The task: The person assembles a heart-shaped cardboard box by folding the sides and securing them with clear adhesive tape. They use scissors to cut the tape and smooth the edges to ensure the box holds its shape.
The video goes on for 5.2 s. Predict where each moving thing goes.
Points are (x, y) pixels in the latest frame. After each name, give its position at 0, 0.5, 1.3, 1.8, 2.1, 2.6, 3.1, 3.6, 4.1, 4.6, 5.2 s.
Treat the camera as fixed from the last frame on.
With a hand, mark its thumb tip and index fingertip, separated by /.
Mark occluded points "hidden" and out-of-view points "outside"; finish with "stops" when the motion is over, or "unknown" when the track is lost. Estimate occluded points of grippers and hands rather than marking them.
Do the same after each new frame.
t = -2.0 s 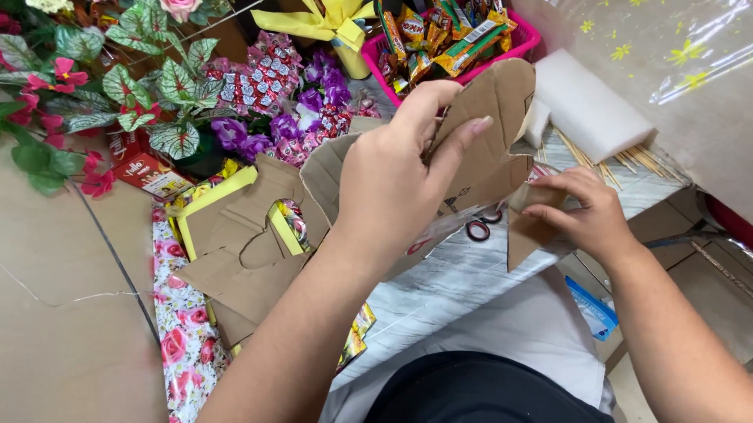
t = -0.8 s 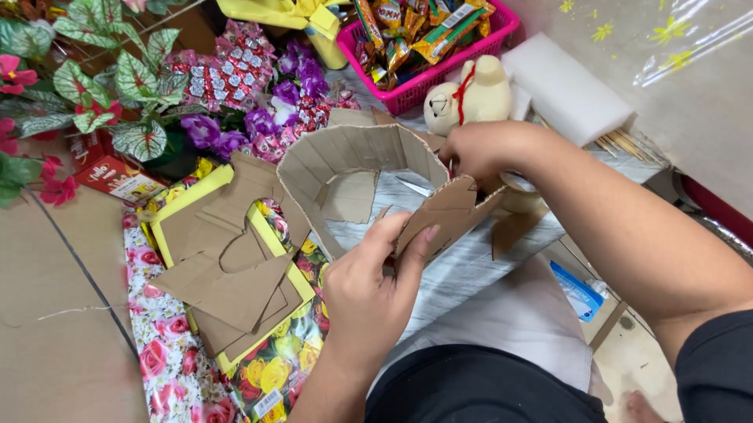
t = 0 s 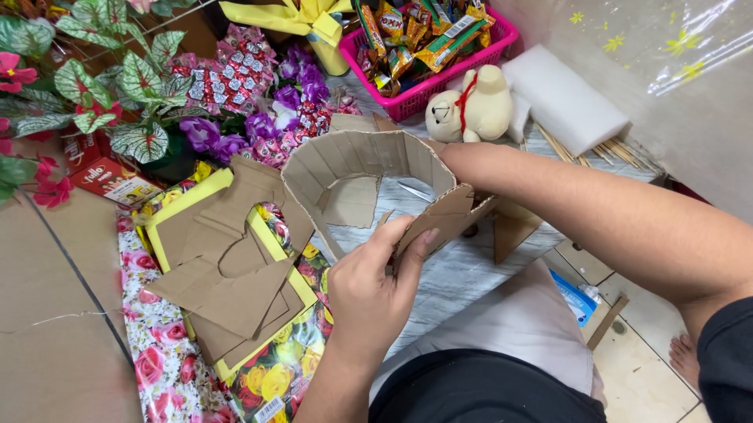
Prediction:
heart-shaped cardboard box: (386, 194) (388, 192) (374, 192) (370, 195) (389, 184) (389, 183) (386, 184) stops
black and red scissors: (418, 192) (421, 192) (430, 181) (467, 152) (536, 145) (547, 162) (517, 186) (503, 192) (493, 202) stops
left hand: (423, 237)/(413, 224) (426, 242)/(416, 229) (431, 240)/(424, 226) (423, 231)/(419, 221) (425, 233)/(418, 215) (419, 237)/(413, 219) (418, 238)/(410, 221) (418, 235)/(415, 222) (412, 233)/(410, 221) (407, 235)/(403, 223) (397, 236)/(390, 227)
right hand: (475, 205)/(470, 195) (476, 205)/(468, 194) (454, 207)/(466, 188) (488, 166)/(494, 149) (568, 168)/(556, 141) (605, 167)/(561, 144) (561, 170)/(562, 178) (529, 160)/(530, 166) (518, 165)/(516, 169) (527, 163)/(525, 172) (530, 164)/(529, 173)

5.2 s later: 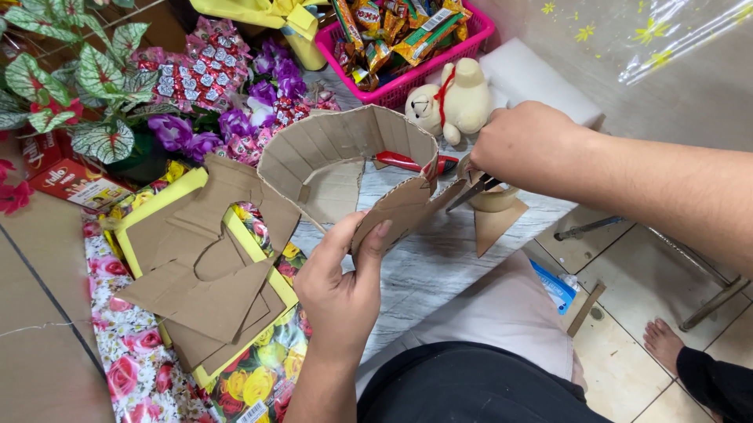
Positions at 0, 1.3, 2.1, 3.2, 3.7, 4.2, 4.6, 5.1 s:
heart-shaped cardboard box: (361, 175) (319, 200) (372, 162) (348, 191) (340, 194) stops
black and red scissors: (476, 189) (522, 154) (513, 181) stops
left hand: (377, 227)/(370, 217) (223, 226)/(208, 211) (270, 151)/(277, 135) (328, 280)/(303, 247) (330, 277)/(303, 247) (324, 277)/(287, 237) (323, 276)/(293, 243) (326, 274)/(294, 242)
right hand: (509, 152)/(508, 161) (534, 184)/(536, 157) (425, 116)/(413, 114) (387, 165)/(383, 147) (370, 172)/(364, 153) (367, 171)/(361, 154) (361, 169)/(352, 152) (369, 160)/(364, 144)

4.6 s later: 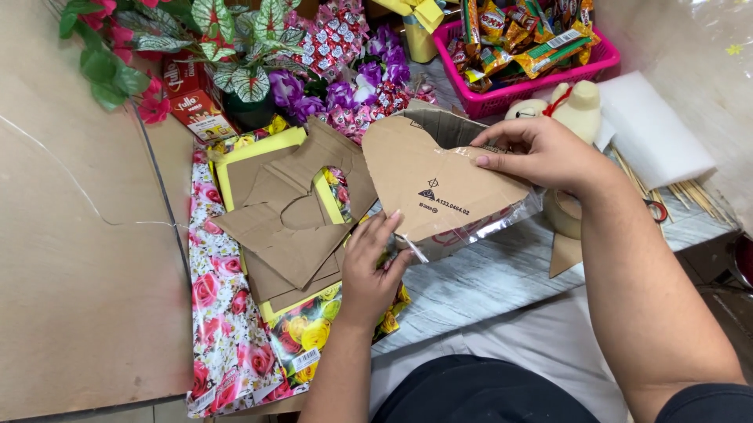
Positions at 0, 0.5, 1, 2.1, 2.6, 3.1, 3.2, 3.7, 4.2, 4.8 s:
right hand: (476, 161)/(470, 144) (481, 156)/(477, 140) (488, 156)/(485, 144) (486, 163)/(484, 154) (489, 164)/(486, 154) (487, 168)/(486, 153) (487, 168)/(485, 153) (488, 164)/(485, 150) (486, 163)/(482, 148) (483, 163)/(479, 149)

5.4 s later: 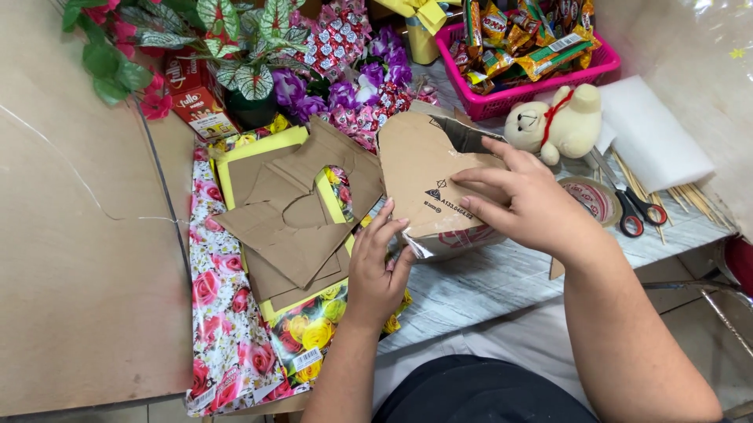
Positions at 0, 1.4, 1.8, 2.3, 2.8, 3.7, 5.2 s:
heart-shaped cardboard box: (447, 180) (444, 181) (443, 182) (444, 182) (444, 182) (449, 182) (463, 182)
left hand: (412, 247)/(408, 222) (408, 246)/(397, 211) (408, 247)/(401, 213) (411, 248)/(402, 214) (412, 247)/(407, 216) (425, 246)/(424, 219) (433, 246)/(430, 219)
right hand: (461, 200)/(453, 176) (462, 205)/(459, 167) (471, 209)/(461, 170) (471, 210)/(463, 171) (471, 208)/(463, 170) (471, 210)/(465, 171) (506, 232)/(526, 166)

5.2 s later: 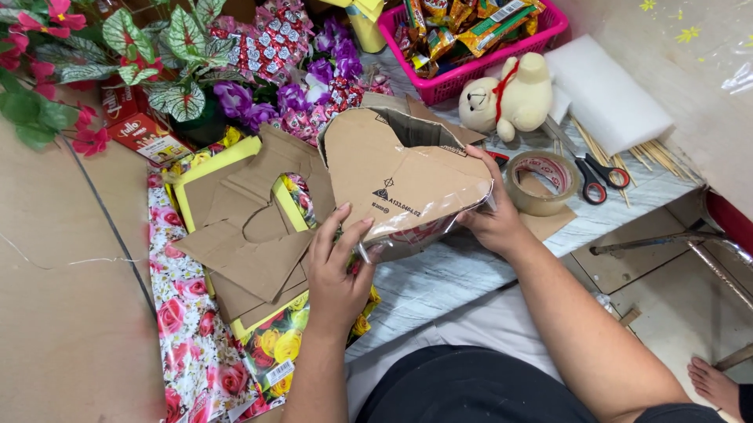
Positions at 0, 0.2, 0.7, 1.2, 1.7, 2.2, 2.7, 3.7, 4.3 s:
right hand: (457, 220)/(471, 149) (453, 224)/(494, 144) (458, 216)/(480, 158) (453, 214)/(479, 172) (448, 224)/(482, 154) (449, 231)/(455, 147) (452, 232)/(469, 152) (458, 227)/(475, 145) (458, 227)/(475, 144)

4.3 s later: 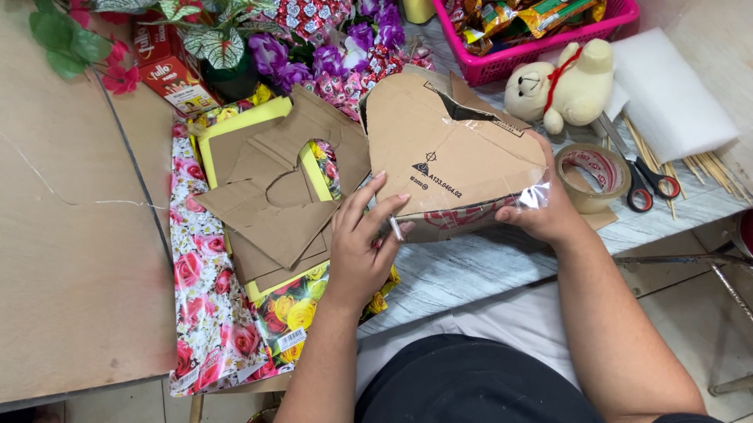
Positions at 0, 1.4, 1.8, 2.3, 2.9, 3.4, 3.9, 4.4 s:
left hand: (409, 223)/(408, 196) (402, 222)/(408, 199) (401, 220)/(407, 197) (401, 220)/(407, 199) (404, 221)/(408, 200) (403, 221)/(407, 200) (401, 222)/(406, 206) (402, 224)/(391, 214)
right hand: (495, 217)/(525, 131) (489, 217)/(523, 132) (490, 221)/(524, 136) (493, 219)/(526, 134) (490, 211)/(522, 155) (491, 219)/(514, 167) stops

